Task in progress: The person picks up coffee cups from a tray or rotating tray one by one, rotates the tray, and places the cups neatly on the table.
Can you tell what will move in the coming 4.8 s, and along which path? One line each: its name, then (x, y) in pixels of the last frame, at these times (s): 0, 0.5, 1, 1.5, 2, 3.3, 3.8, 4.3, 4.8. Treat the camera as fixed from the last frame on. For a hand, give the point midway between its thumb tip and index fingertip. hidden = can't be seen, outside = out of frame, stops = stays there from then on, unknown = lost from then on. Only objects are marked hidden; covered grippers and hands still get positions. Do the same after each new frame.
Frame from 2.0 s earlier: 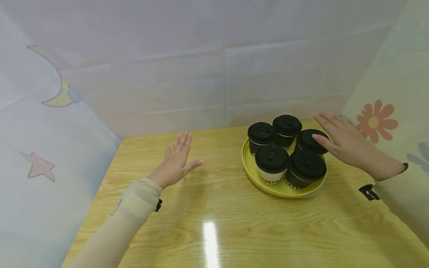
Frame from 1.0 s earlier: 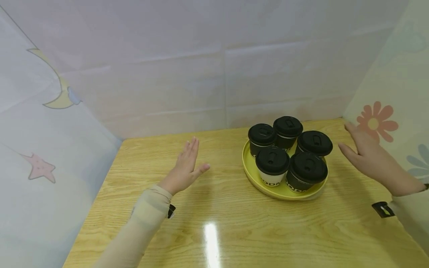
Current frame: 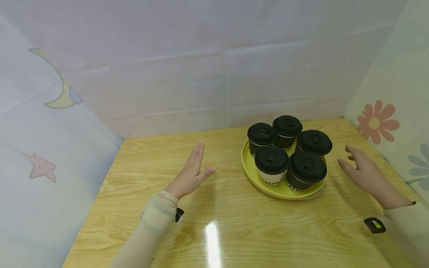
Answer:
left hand: (213, 154) (219, 158) (229, 160) (238, 165) (251, 167) (264, 170) (266, 169) (273, 164) (274, 163)
right hand: (349, 152) (343, 160) (337, 165) (334, 165) (332, 163) (330, 164) stops

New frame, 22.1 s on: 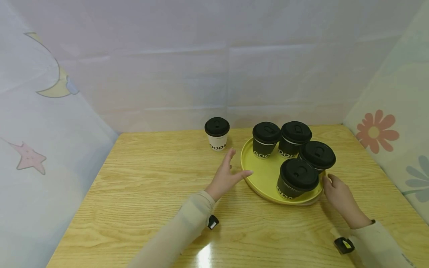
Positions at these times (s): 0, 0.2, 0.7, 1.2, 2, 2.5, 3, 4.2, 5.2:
black coffee cup with black lid: (297, 179) (297, 179) (297, 179) (297, 179) (297, 179) (297, 179) (297, 179) (297, 179) (288, 175)
left hand: (245, 158) (247, 159) (253, 161) (257, 160) (267, 166) unknown

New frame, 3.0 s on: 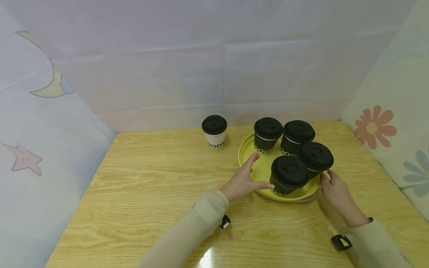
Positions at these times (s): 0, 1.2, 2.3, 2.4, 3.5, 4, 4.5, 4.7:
black coffee cup with black lid: (288, 176) (288, 176) (283, 174) (284, 174) (275, 170) (256, 164) (238, 154) (235, 154)
left hand: (270, 167) (276, 172) (286, 174) (288, 176) (278, 171) (263, 164) (246, 154) (241, 152)
right hand: (333, 171) (328, 178) stops

